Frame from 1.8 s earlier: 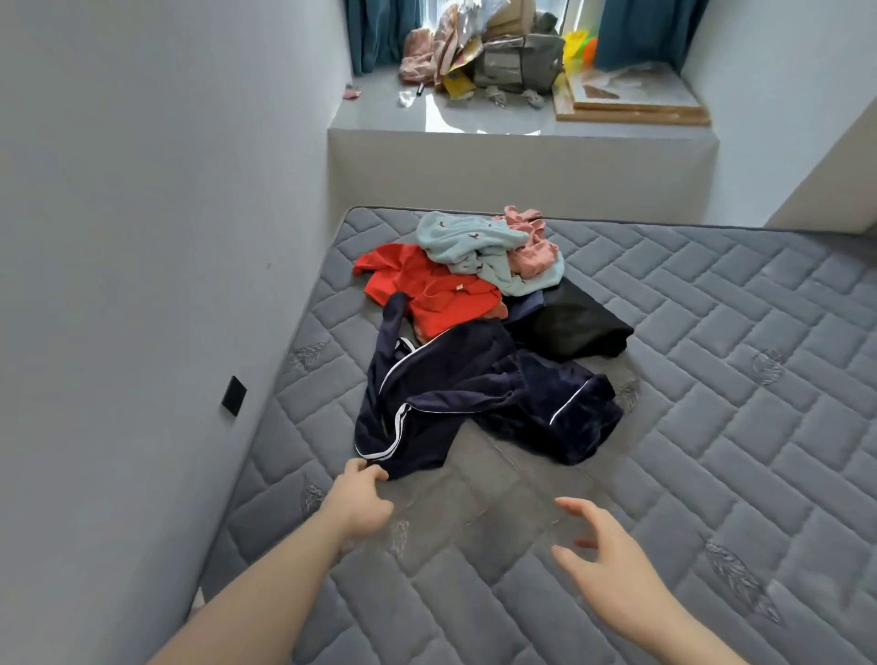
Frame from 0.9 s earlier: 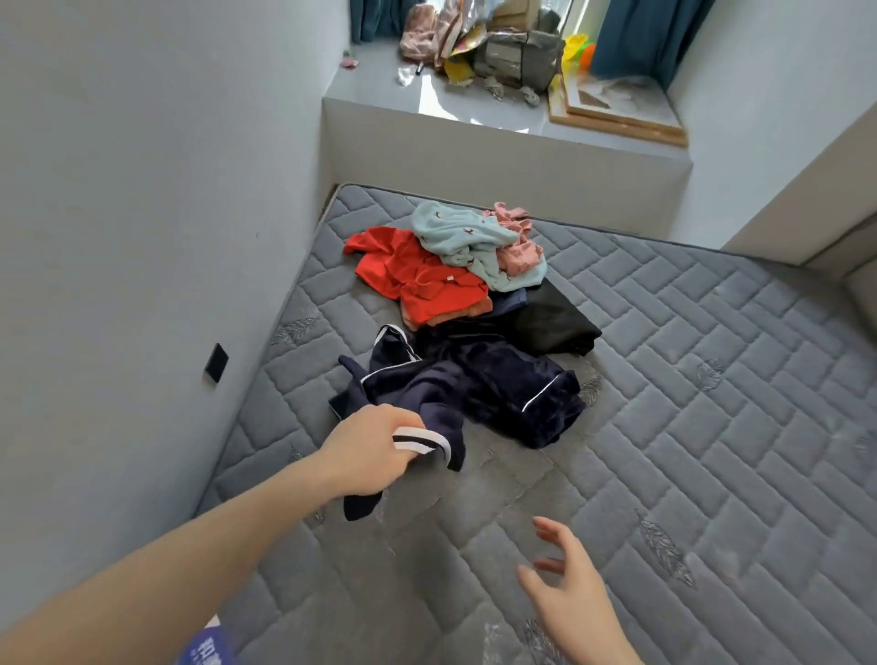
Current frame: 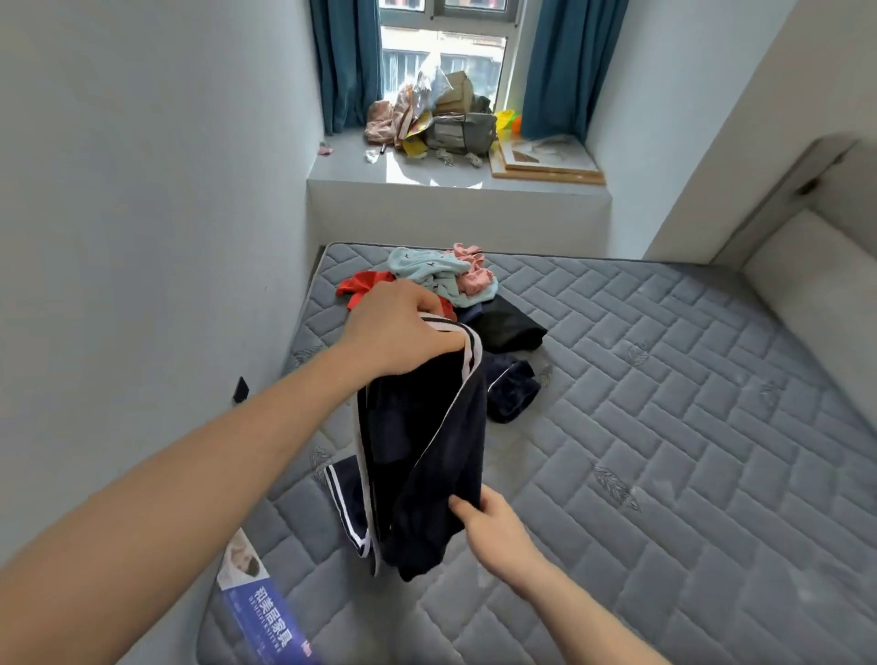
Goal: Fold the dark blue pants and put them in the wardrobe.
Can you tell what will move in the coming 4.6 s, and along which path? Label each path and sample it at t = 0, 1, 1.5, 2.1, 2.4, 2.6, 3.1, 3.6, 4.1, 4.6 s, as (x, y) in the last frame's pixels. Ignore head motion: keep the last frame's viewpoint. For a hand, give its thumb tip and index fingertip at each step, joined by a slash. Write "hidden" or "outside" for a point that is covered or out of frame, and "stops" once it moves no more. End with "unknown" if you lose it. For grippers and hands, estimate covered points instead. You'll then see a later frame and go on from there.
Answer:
dark blue pants with white stripes: (418, 452) (425, 502) (434, 482) (455, 494) (465, 411) (491, 267) (571, 60) (497, 370) (493, 546) (474, 574)
left hand: (463, 334)/(444, 336) (447, 421)/(454, 410) (496, 396)/(478, 393) (441, 419)/(420, 425) (462, 316)/(442, 321) (482, 128)/(471, 138) outside (457, 382)/(422, 388) (409, 605)/(381, 616) outside/(400, 657)
right hand: (451, 499)/(437, 496) (457, 525)/(461, 514) (448, 509)/(462, 477) (549, 471)/(553, 482) (576, 355)/(582, 366) (624, 183)/(616, 189) outside (609, 403)/(575, 390) (556, 623)/(524, 592) outside/(516, 652)

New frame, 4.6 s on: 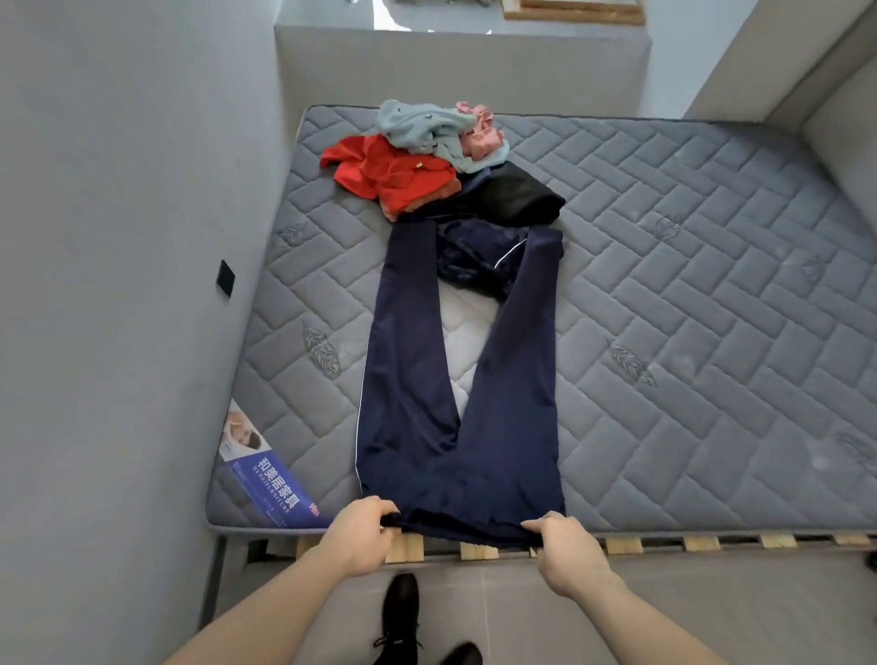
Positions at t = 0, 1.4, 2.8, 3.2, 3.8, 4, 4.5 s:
dark blue pants with white stripes: (480, 439) (503, 436) (517, 423) (514, 385) (502, 366) (512, 337) (525, 356)
left hand: (393, 527)/(403, 516) (547, 548)/(544, 500) (558, 378)/(553, 351) (458, 360)/(441, 342) (462, 360)/(440, 324) (462, 360)/(442, 316) (462, 359)/(445, 303)
right hand: (550, 543)/(522, 512) (561, 599)/(540, 579) (563, 457)/(557, 459) (542, 394)/(556, 379) (496, 327)/(494, 323) (533, 292)/(531, 295) (552, 332)/(546, 306)

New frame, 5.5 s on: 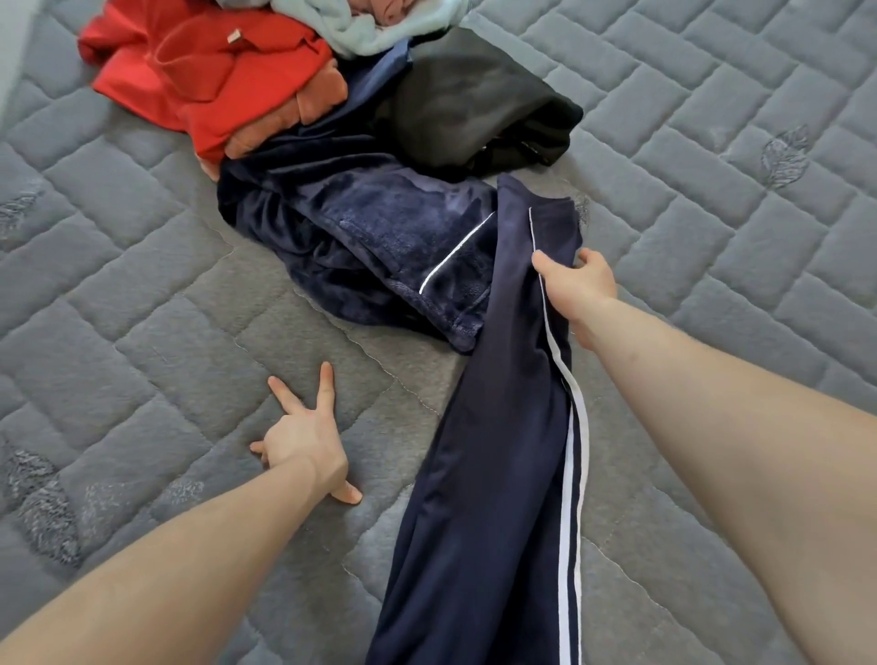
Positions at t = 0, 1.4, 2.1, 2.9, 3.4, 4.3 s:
dark blue pants with white stripes: (500, 439) outside outside outside outside outside
left hand: (367, 493)/(329, 355) (471, 529)/(465, 400) outside (473, 488)/(417, 427) (461, 477)/(463, 472) outside
right hand: (534, 250)/(572, 251) (604, 521)/(561, 493) outside (534, 502)/(582, 477) (565, 495)/(572, 477) outside

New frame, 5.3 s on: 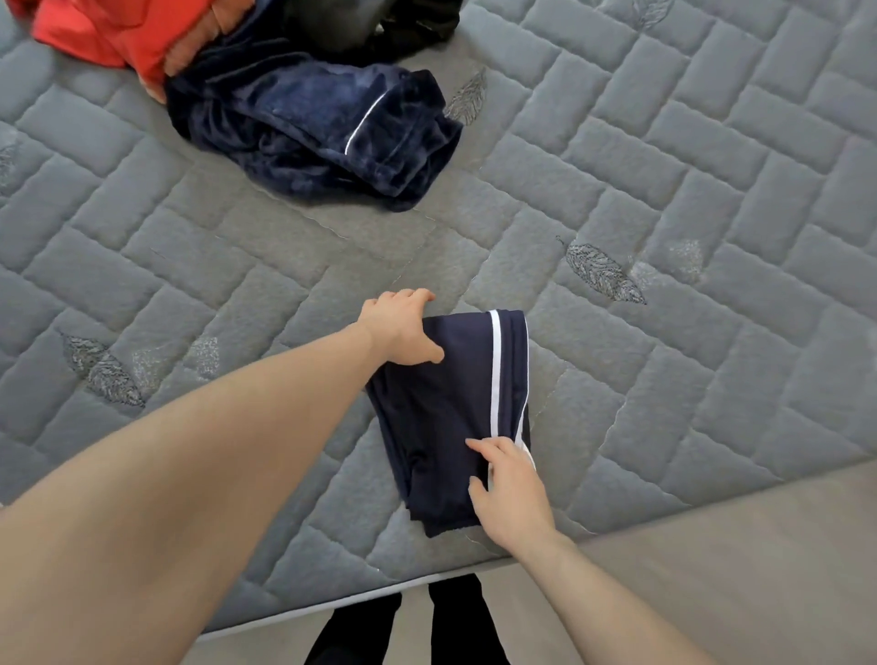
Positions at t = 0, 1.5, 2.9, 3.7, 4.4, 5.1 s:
dark blue pants with white stripes: (455, 411) (463, 489) hidden hidden hidden hidden
left hand: (438, 354)/(429, 297) (426, 493)/(410, 473) unknown
right hand: (475, 473)/(467, 437) (498, 479)/(509, 467) unknown

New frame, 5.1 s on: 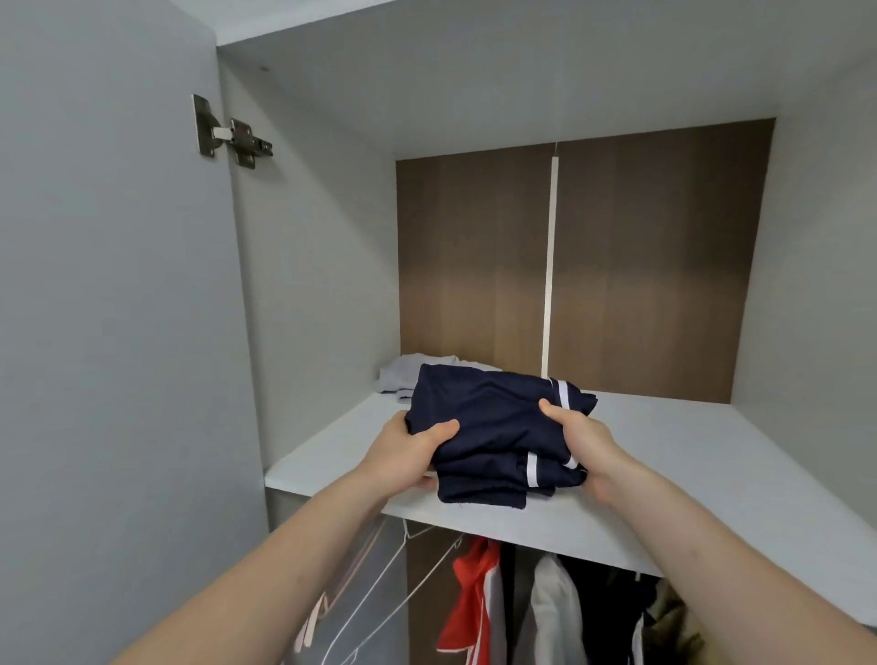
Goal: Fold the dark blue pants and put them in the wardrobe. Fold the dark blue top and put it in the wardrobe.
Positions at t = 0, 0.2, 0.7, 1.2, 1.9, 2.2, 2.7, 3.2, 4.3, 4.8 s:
dark blue pants with white stripes: (496, 432) (509, 427) (523, 415) (549, 397) (539, 375) (542, 376) (542, 376) (542, 376) hidden hidden
left hand: (457, 419)/(441, 417) (474, 412)/(456, 412) (487, 390)/(484, 412) (445, 430)/(432, 412) (446, 431)/(434, 410) (447, 430)/(434, 411) (440, 435)/(432, 417) (413, 491)/(415, 462) unknown
right hand: (536, 401)/(537, 416) (545, 398)/(571, 411) (497, 453)/(511, 396) (526, 416)/(541, 385) (517, 391)/(533, 369) (512, 401)/(536, 367) (483, 454)/(491, 435) (461, 484)/(466, 460) unknown

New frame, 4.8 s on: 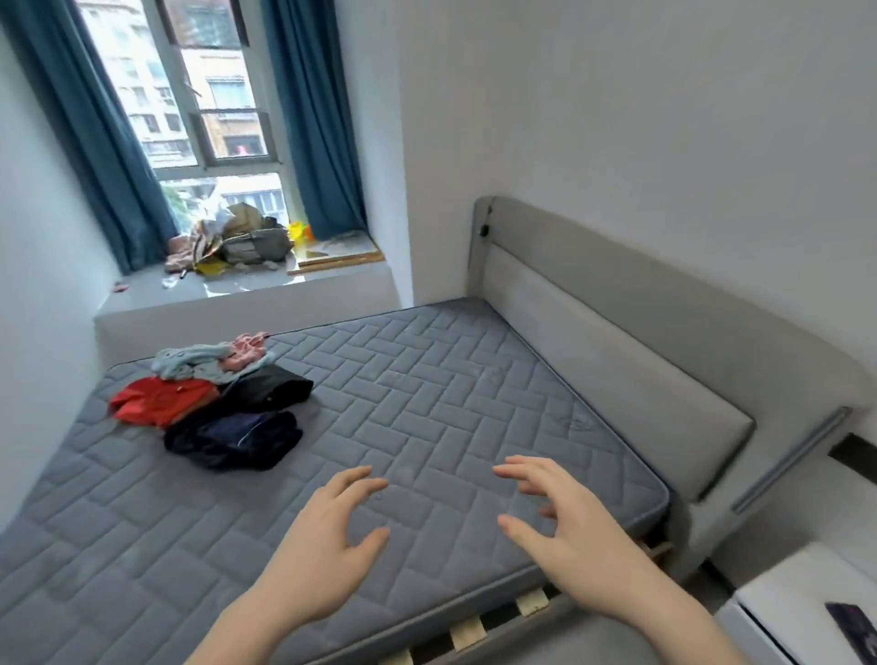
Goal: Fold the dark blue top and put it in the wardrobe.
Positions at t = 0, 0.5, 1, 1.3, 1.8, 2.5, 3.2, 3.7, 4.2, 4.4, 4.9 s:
dark blue velvet top: (236, 436) (236, 436) (236, 436) (236, 436) (236, 436) (230, 437) (130, 424) (132, 489) (169, 411) (180, 409) (136, 500)
left hand: (384, 528)/(389, 483) (226, 510)/(211, 473) (144, 504)/(122, 473) (102, 473)/(94, 450) (111, 505)/(113, 495) (157, 579)/(166, 547) (147, 511)/(142, 486) (128, 514)/(121, 522) (155, 446)/(157, 439) (89, 435)/(97, 422) outside
right hand: (496, 517)/(489, 472) (344, 440)/(330, 410) (254, 436)/(239, 408) (212, 426)/(207, 402) (203, 449)/(214, 433) (241, 459)/(248, 451) (144, 413)/(130, 413) (126, 353)/(111, 349) (129, 313)/(118, 311) (185, 316)/(184, 319) (237, 373)/(231, 384)

